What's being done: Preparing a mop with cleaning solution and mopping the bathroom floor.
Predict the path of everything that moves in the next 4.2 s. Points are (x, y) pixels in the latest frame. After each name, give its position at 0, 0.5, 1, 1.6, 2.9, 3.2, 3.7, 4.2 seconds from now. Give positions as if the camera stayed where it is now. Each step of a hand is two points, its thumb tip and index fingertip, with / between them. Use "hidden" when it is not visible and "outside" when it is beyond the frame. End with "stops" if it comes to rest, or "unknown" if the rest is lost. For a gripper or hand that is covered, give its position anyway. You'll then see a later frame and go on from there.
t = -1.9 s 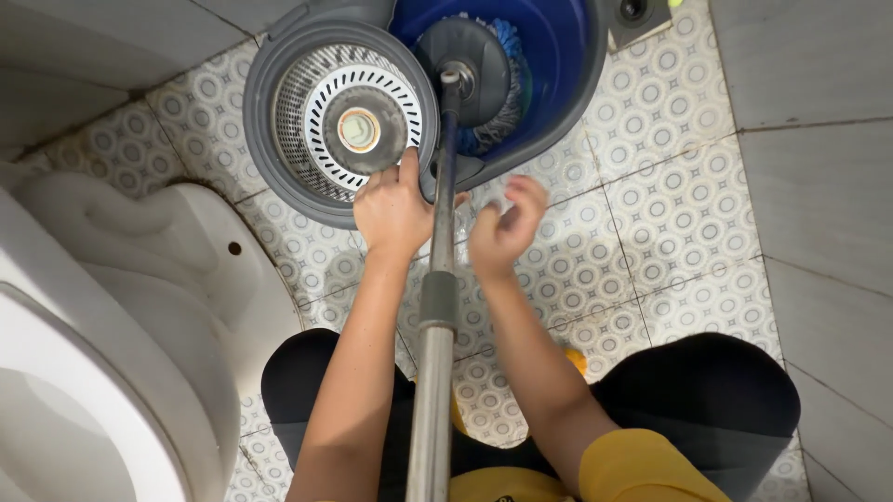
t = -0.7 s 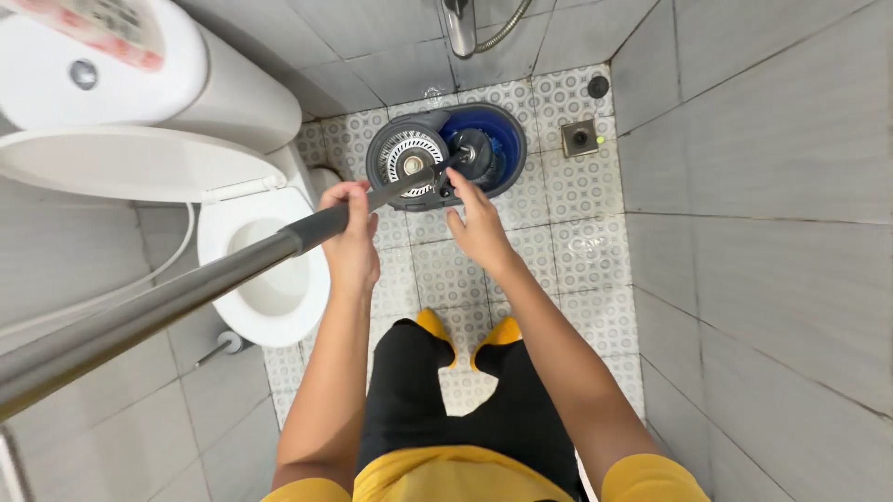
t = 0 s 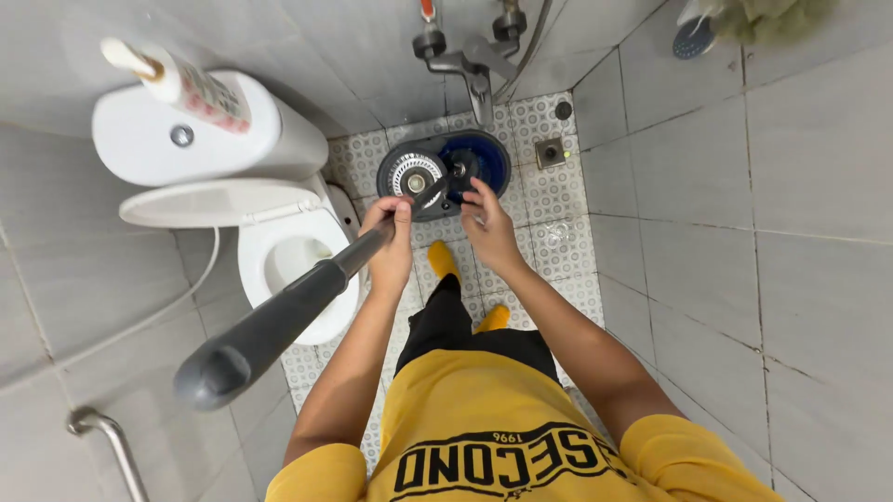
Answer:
spin mop with steel and grey handle: (384, 231) (350, 170) (349, 168) (367, 180) (381, 241) (392, 237) (383, 242) (378, 245)
left hand: (403, 203)/(403, 203) (377, 131)/(380, 135) (375, 125)/(377, 127) (394, 148)/(392, 148) (404, 210)/(413, 217) (399, 203)/(412, 212) (405, 217)/(404, 216) (405, 219)/(402, 219)
right hand: (465, 214)/(475, 179) (496, 113)/(509, 98) (504, 79)/(510, 64) (448, 222)/(443, 205) (375, 254)/(352, 224) (382, 244)/(366, 215) (467, 234)/(461, 199) (456, 246)/(450, 218)

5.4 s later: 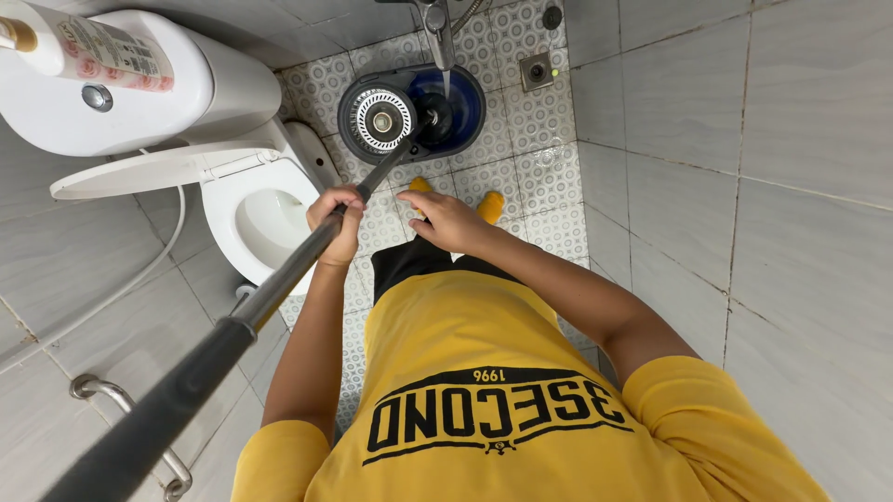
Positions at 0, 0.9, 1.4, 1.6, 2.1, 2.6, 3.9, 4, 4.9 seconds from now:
spin mop with steel and grey handle: (342, 213) (372, 248) (420, 256) (449, 261) (507, 267) (502, 284) (356, 248) (352, 243) (404, 221)
left hand: (358, 199)/(356, 202) (393, 219)/(392, 224) (440, 234)/(438, 233) (466, 239)/(460, 229) (524, 239)/(515, 237) (525, 262)/(514, 261) (399, 256)/(382, 251) (401, 235)/(385, 230) (362, 266)/(397, 245)
right hand: (410, 225)/(398, 195) (381, 289)/(360, 259) (407, 321)/(388, 301) (432, 313)/(420, 294) (512, 349)/(509, 342) (499, 382)/(500, 378) (272, 319)/(297, 307) (275, 306)/(296, 292) (357, 265)/(380, 254)

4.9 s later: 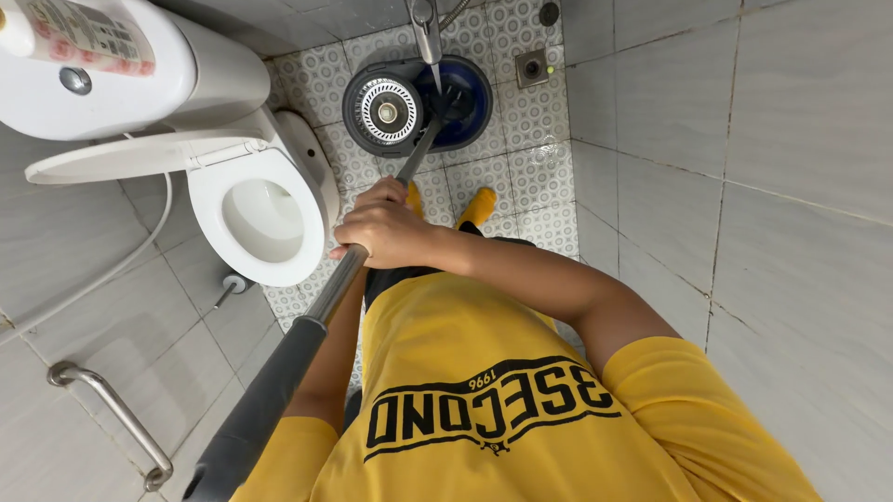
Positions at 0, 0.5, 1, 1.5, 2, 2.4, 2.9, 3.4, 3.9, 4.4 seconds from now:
spin mop with steel and grey handle: (382, 212) (365, 215) (350, 221) (374, 258) (382, 236) (389, 235) (384, 239) (390, 238) (376, 225) (346, 240)
left hand: (340, 257)/(376, 236) (375, 200)/(377, 190) (383, 205)/(378, 194) (404, 273)/(398, 268) (388, 300)/(385, 299) (399, 284)/(392, 284) (391, 269)/(385, 270) (402, 259)/(396, 258) (385, 245)/(383, 241) (349, 301)/(343, 293)
right hand: (332, 256)/(356, 245) (316, 243)/(330, 233) (302, 254)/(298, 245) (417, 214)/(396, 185) (401, 214)/(389, 201) (409, 214)/(396, 202) (406, 215)/(398, 202) (413, 213)/(401, 195) (405, 198)/(394, 184) (373, 216)/(368, 197)

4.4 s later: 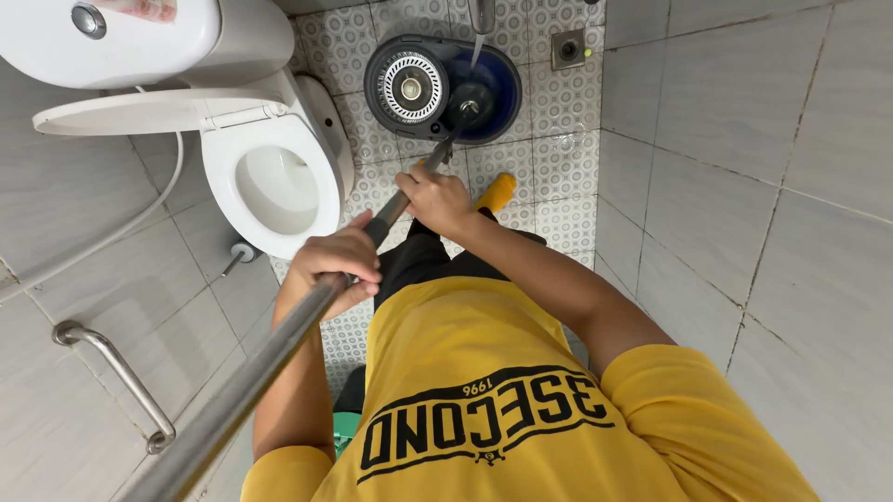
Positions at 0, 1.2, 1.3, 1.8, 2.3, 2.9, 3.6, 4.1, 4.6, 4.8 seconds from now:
spin mop with steel and grey handle: (380, 226) (381, 203) (386, 211) (382, 200) (390, 207) (378, 196) (389, 211) (402, 205) (396, 213) (403, 197)
left hand: (385, 295)/(381, 287) (363, 201)/(352, 211) (383, 230)/(366, 232) (384, 222)/(373, 218) (394, 223)/(382, 224) (378, 209)/(372, 207) (393, 247)/(388, 237) (404, 247)/(400, 242) (400, 261)/(389, 256) (416, 226)/(410, 222)
right hand: (405, 201)/(401, 180) (423, 177)/(408, 156) (420, 183)/(411, 166) (417, 169)/(411, 145) (422, 166)/(417, 144) (425, 164)/(419, 148) (414, 173)/(414, 159) (431, 183)/(426, 163) (428, 183)/(427, 166) (435, 168)/(430, 153)

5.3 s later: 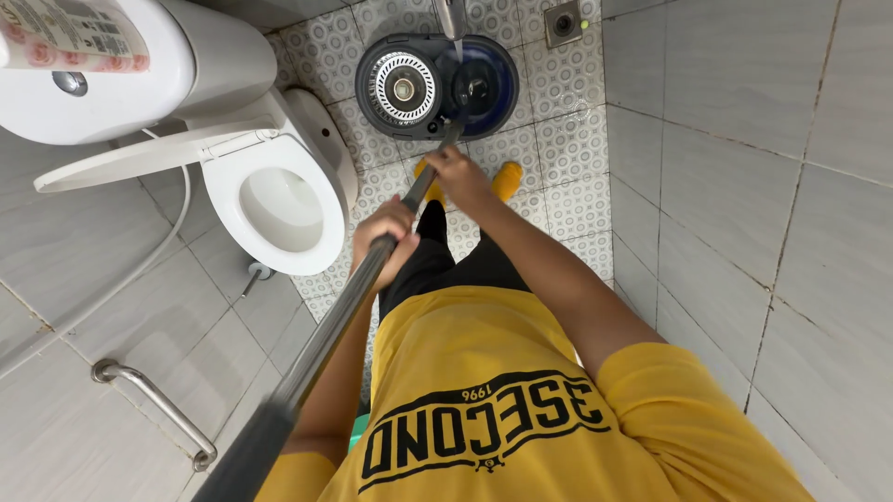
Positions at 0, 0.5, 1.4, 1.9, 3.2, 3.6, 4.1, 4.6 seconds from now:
spin mop with steel and grey handle: (403, 212) (407, 214) (400, 221) (415, 241) (400, 228) (400, 213) (385, 211) (383, 188)
left hand: (417, 240)/(401, 245) (419, 247)/(399, 250) (410, 231)/(400, 235) (437, 269)/(415, 275) (413, 261)/(392, 265) (412, 235)/(395, 237) (410, 215)/(395, 219) (409, 187)/(394, 190)
right hand: (438, 175)/(427, 158) (421, 192)/(414, 171) (419, 208)/(407, 186) (431, 226)/(419, 204) (419, 218)/(406, 194) (420, 202)/(409, 181) (432, 179)/(426, 147) (451, 129)/(450, 110)

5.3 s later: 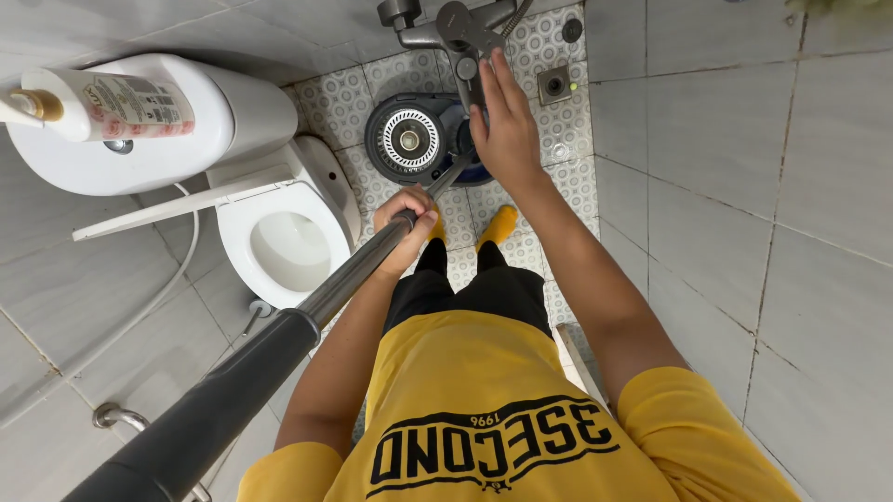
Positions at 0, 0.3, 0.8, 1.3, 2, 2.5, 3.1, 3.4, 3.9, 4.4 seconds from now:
spin mop with steel and grey handle: (406, 219) (409, 204) (400, 208) (418, 259) (424, 275) (415, 264) (515, 244) (542, 232) (547, 254) (491, 276)
metal faucet lever: (470, 32) (470, 28) (480, 47) stops
left hand: (435, 212)/(422, 215) (437, 199)/(423, 203) (427, 201)/(415, 205) (435, 297)/(419, 296) (436, 314)/(421, 313) (440, 281)/(426, 274) (527, 303)/(537, 291) (562, 282)/(561, 262) (565, 265)/(561, 251) (510, 254)/(510, 225)
right hand: (477, 107)/(486, 62) (476, 106)/(482, 56) (500, 109)/(492, 61) (425, 242)/(422, 231) (434, 258)/(429, 245) (433, 239)/(427, 223) (500, 205)/(501, 190) (515, 206)/(512, 198) (605, 496)/(681, 442) (474, 368)/(487, 364)

